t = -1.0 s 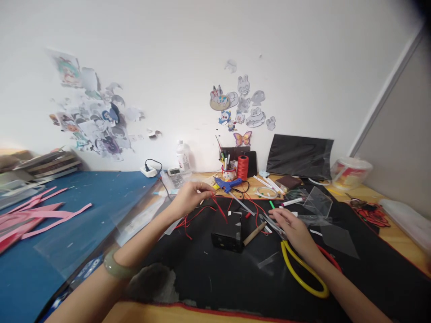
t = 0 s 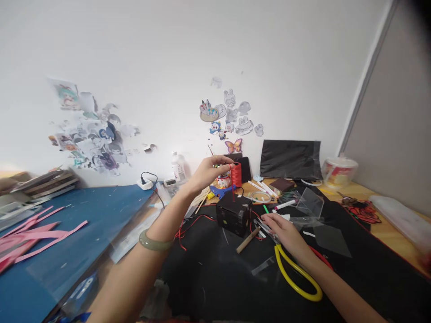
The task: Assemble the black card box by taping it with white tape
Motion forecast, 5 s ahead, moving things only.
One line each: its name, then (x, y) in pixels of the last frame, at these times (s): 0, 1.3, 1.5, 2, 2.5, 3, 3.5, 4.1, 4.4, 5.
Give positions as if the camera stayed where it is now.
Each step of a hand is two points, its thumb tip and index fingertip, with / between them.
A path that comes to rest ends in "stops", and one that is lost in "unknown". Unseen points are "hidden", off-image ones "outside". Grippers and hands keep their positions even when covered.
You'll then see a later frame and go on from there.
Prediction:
black card box with red cord loop: (234, 214) (200, 274) (198, 277) (213, 266) (224, 260) (224, 260) (229, 264) stops
left hand: (233, 165)/(234, 165) (215, 220)/(234, 199) (210, 231)/(239, 205) (215, 211)/(231, 203) (229, 270)/(231, 247) (231, 282)/(228, 246) (238, 277)/(231, 249) stops
right hand: (264, 216)/(260, 219) (237, 274)/(221, 223) (240, 280)/(214, 226) (225, 284)/(217, 230) (225, 287)/(232, 225) (240, 242)/(239, 244) (238, 250)/(237, 253) stops

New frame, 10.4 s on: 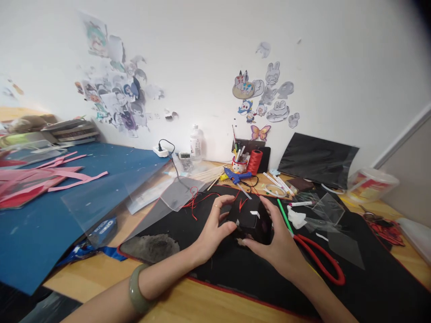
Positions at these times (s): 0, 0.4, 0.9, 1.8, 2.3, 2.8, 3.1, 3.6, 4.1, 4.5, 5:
black card box with red cord loop: (251, 221) (246, 225) (248, 237) stops
small white tape strip: (255, 214) (247, 215) (251, 220) (252, 225) (250, 221) stops
left hand: (237, 224)/(236, 200) (252, 235)/(236, 206) (246, 235)/(246, 216) (245, 231)/(247, 220) (244, 224)/(246, 220) (244, 222)/(245, 220) stops
right hand: (246, 235)/(260, 197) (241, 240)/(258, 201) (258, 223)/(251, 218) (253, 225)/(250, 226) (252, 224)/(247, 222) stops

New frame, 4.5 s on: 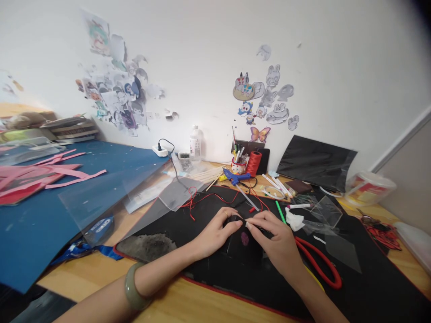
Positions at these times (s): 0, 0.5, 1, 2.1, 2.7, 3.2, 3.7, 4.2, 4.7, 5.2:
black card box with red cord loop: (244, 239) (244, 238) (244, 239) (244, 239) (241, 230) (240, 230) (240, 231) (240, 232) (241, 230) (244, 233)
small white tape strip: (246, 223) (247, 223) (248, 223) (247, 222) (245, 218) (247, 219) (248, 219) (247, 217) (249, 219) (257, 219)
left hand: (240, 222)/(243, 220) (240, 221)/(243, 220) (239, 221)/(243, 220) (239, 221)/(244, 220) (240, 223)/(238, 213) (244, 231)/(238, 212) (245, 232)/(239, 213) (242, 230)/(238, 212) (244, 232)/(240, 213) (244, 243)/(245, 217)
right hand: (250, 224)/(245, 224) (249, 223)/(245, 225) (250, 223)/(247, 226) (250, 222)/(246, 225) (252, 225)/(249, 224) (253, 227)/(251, 227) (256, 225)/(253, 230) (259, 221)/(258, 224) (255, 227)/(253, 228) (268, 217)/(265, 221)

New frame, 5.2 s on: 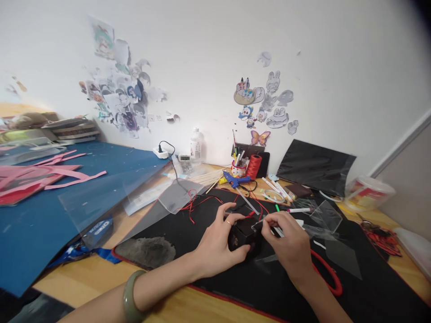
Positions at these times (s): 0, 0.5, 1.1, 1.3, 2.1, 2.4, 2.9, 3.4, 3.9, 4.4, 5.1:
black card box with red cord loop: (244, 238) (241, 238) (242, 240) (243, 242) (242, 242) (244, 245) (242, 228) stops
small white tape strip: (257, 223) (246, 237) (252, 235) (250, 238) (251, 239) (251, 233) hidden hidden hidden hidden hidden
left hand: (244, 248)/(245, 221) (249, 259)/(243, 212) (245, 262)/(245, 213) (245, 265)/(247, 215) (247, 265)/(245, 216) (246, 269)/(250, 223) (243, 253)/(243, 211) (240, 254)/(240, 210) stops
right hand: (269, 222)/(265, 226) (256, 231)/(252, 239) (258, 233)/(250, 231) (253, 232)/(252, 239) (254, 233)/(255, 239) (254, 229)/(254, 236) (281, 219)/(275, 216) (264, 241)/(247, 236) (262, 233)/(253, 224) stops

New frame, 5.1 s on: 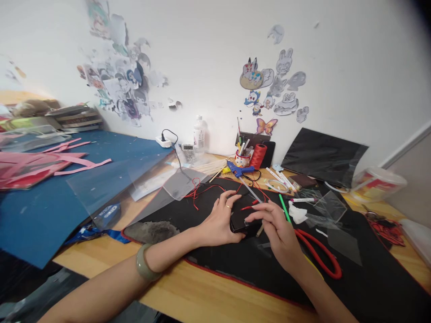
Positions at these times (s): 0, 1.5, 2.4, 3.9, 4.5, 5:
black card box with red cord loop: (245, 218) (246, 217) (246, 218) (248, 215) (244, 214) (248, 227)
left hand: (243, 238)/(244, 196) (243, 242)/(244, 196) (246, 250)/(239, 190) (239, 224)/(245, 202) (241, 233)/(240, 195) (227, 233)/(247, 202)
right hand: (265, 219)/(255, 211) (246, 226)/(257, 196) (244, 231)/(247, 200) (259, 215)/(262, 199) (255, 214)/(256, 203) (259, 215)/(255, 202)

